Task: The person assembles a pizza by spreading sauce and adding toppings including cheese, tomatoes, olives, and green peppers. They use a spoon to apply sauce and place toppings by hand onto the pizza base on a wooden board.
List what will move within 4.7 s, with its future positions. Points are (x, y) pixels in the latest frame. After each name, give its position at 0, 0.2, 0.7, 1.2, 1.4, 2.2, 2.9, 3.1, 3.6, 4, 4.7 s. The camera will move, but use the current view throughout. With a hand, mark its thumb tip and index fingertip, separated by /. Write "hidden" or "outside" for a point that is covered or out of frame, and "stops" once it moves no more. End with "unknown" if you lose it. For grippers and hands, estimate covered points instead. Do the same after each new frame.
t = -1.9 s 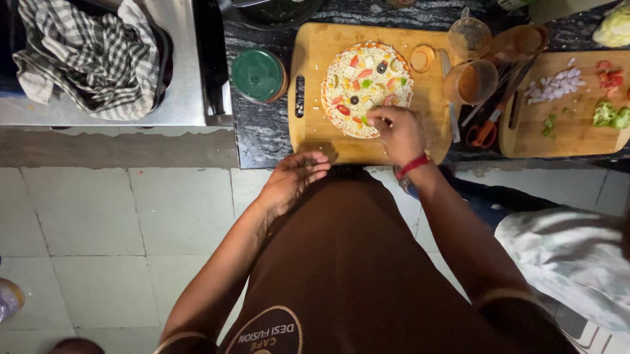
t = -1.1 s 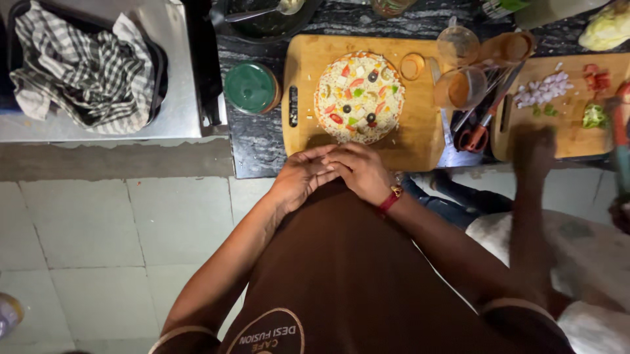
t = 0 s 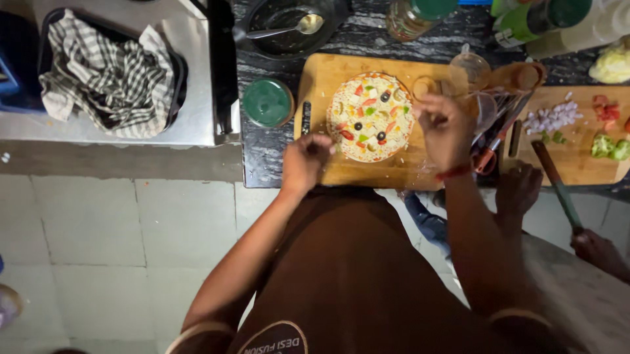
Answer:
left hand: (331, 149)/(329, 146) (331, 121)/(333, 110) (342, 124)/(347, 115) (344, 125)/(344, 121) (344, 127)/(348, 120) (315, 149)/(324, 141) (251, 214)/(257, 212) (236, 229)/(244, 227) (225, 230)/(230, 228) (222, 227)/(228, 226) (231, 219)/(233, 218)
right hand: (414, 111)/(418, 102) (412, 158)/(418, 147) (409, 162)/(412, 155) (395, 162)/(399, 154) (395, 164)/(400, 154) (437, 181)/(441, 176) (528, 135)/(532, 134) (531, 144)/(530, 141) (498, 159)/(496, 155) (391, 134)/(409, 125) (480, 161)/(478, 138)

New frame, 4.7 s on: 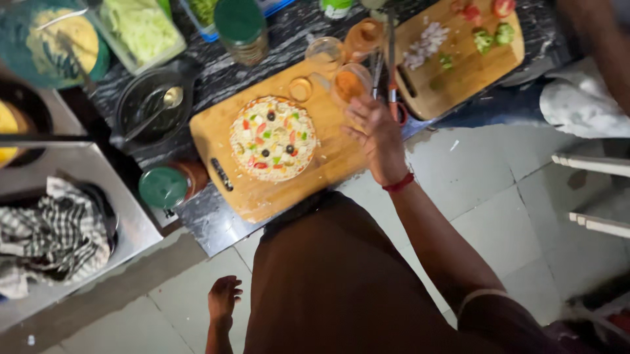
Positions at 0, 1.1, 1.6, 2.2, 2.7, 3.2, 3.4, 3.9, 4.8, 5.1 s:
clear plastic lid: (325, 54) (325, 54) (325, 54) (309, 49) (304, 54) (342, 79) (344, 89) (322, 97) (320, 96) (317, 94)
clear container of orange seasoning: (350, 85) (350, 85) (350, 85) (350, 85) (350, 85) (350, 85) (350, 85) (326, 99) (323, 98) (319, 96)
left hand: (232, 279)/(236, 277) (254, 290)/(255, 288) (253, 310)/(253, 308) (227, 343)/(227, 339) (259, 339)/(261, 336) (240, 316)/(241, 312) (238, 316)/(238, 312) (239, 317)/(239, 312) (247, 312)/(247, 309) (249, 308)/(249, 305)
right hand: (375, 118)/(367, 99) (439, 149)/(428, 160) (469, 139)/(474, 136) (309, 72)/(290, 22) (299, 70)/(299, 41) (336, 87)/(342, 67) (343, 105)/(347, 87) (339, 113)/(324, 94) (330, 113)/(309, 87) (326, 108)/(301, 77)

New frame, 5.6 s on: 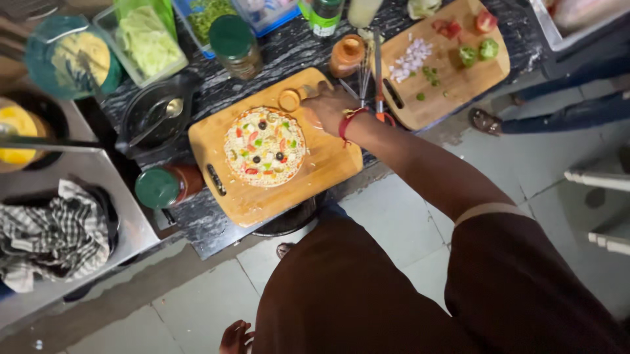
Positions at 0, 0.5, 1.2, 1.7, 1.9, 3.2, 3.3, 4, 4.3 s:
clear plastic lid: (314, 109) (315, 110) (296, 116) (285, 118) (288, 111) (270, 109) stops
clear container of orange seasoning: (313, 113) (313, 114) (297, 119) (281, 124) (283, 118) (244, 134) stops
left hand: (246, 308)/(244, 308) (246, 305)/(244, 305) (244, 309)/(244, 306) (247, 310)/(248, 308) (248, 310)/(249, 308) (254, 322)/(255, 320) (254, 323)/(256, 321) (258, 329)/(259, 328) (259, 329)/(261, 327)
right hand: (326, 117)/(304, 101) (320, 117)/(300, 101) (319, 133)/(300, 93) (317, 126)/(299, 87) (318, 119)/(300, 77) (257, 105)/(256, 107) (258, 105)/(254, 106) (250, 100)/(247, 105) (247, 96)/(244, 99)

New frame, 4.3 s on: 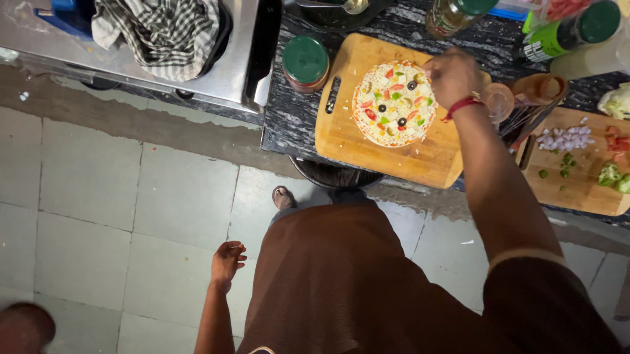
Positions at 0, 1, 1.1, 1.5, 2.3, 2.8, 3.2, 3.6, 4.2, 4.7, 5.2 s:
checkered cloth: (160, 35) (160, 35) (160, 35) (181, 25) (248, 136) (193, 144) (145, 134) outside stops
left hand: (241, 245)/(241, 244) (220, 187)/(213, 185) (196, 157)/(188, 154) (168, 38)/(149, 28) (160, 174)/(173, 169) (95, 128)/(166, 114) (64, 114)/(119, 105) (104, 41)/outside (295, 152)/(297, 138) (358, 128)/(365, 104) (371, 138)/(380, 127)
right hand: (432, 67)/(426, 67) (387, 188)/(396, 174) (385, 192)/(393, 177) (315, 203)/(323, 188) (199, 153)/(201, 132) (142, 184)/(150, 152) (166, 163)/(193, 128) (333, 170)/(346, 165) (429, 158)/(438, 141) (427, 177)/(426, 160) (417, 176)/(422, 166)

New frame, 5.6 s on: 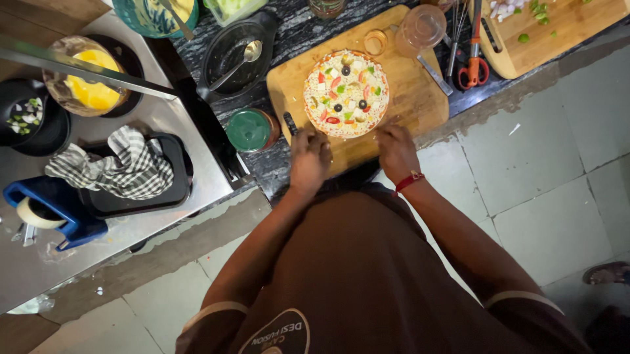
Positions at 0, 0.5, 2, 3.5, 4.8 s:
long knife with orange handle: (475, 28) (475, 28) (475, 28) (475, 28) (466, 172)
left hand: (325, 145)/(322, 137) (324, 148)/(327, 140) (319, 140)/(324, 131) (334, 111)/(327, 97) (416, 152)/(409, 129)
right hand: (382, 143)/(374, 135) (381, 146)/(374, 138) (370, 124)/(370, 116) (390, 118)/(396, 104) (435, 210)/(444, 200)

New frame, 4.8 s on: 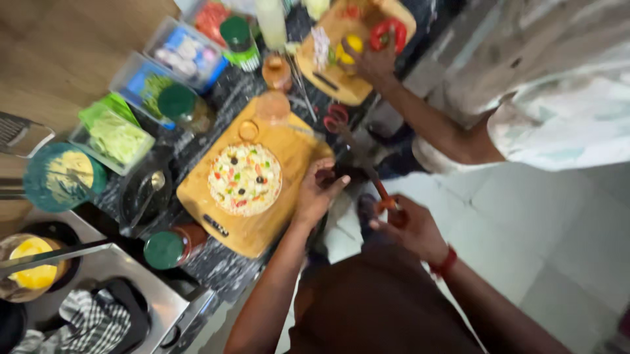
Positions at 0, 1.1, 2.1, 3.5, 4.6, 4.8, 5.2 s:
long knife with orange handle: (374, 182) (569, 111) (510, 23) (468, 54) (467, 78) (476, 79) (505, 78)
red bell pepper: (388, 35) (435, 45) (457, 32) (462, 34) (459, 33) (459, 14) outside
left hand: (343, 179)/(331, 164) (437, 59)/(423, 45) (456, 55)/(444, 28) (454, 56)/(453, 28) (451, 52)/(442, 22) (461, 36)/(442, 9) (459, 19)/outside
right hand: (374, 221)/(379, 209) (552, 161)/(532, 165) (516, 65)/(512, 73) (476, 78)/(473, 81) (477, 106)/(473, 99) (490, 104)/(490, 103) (505, 95)/(503, 97)

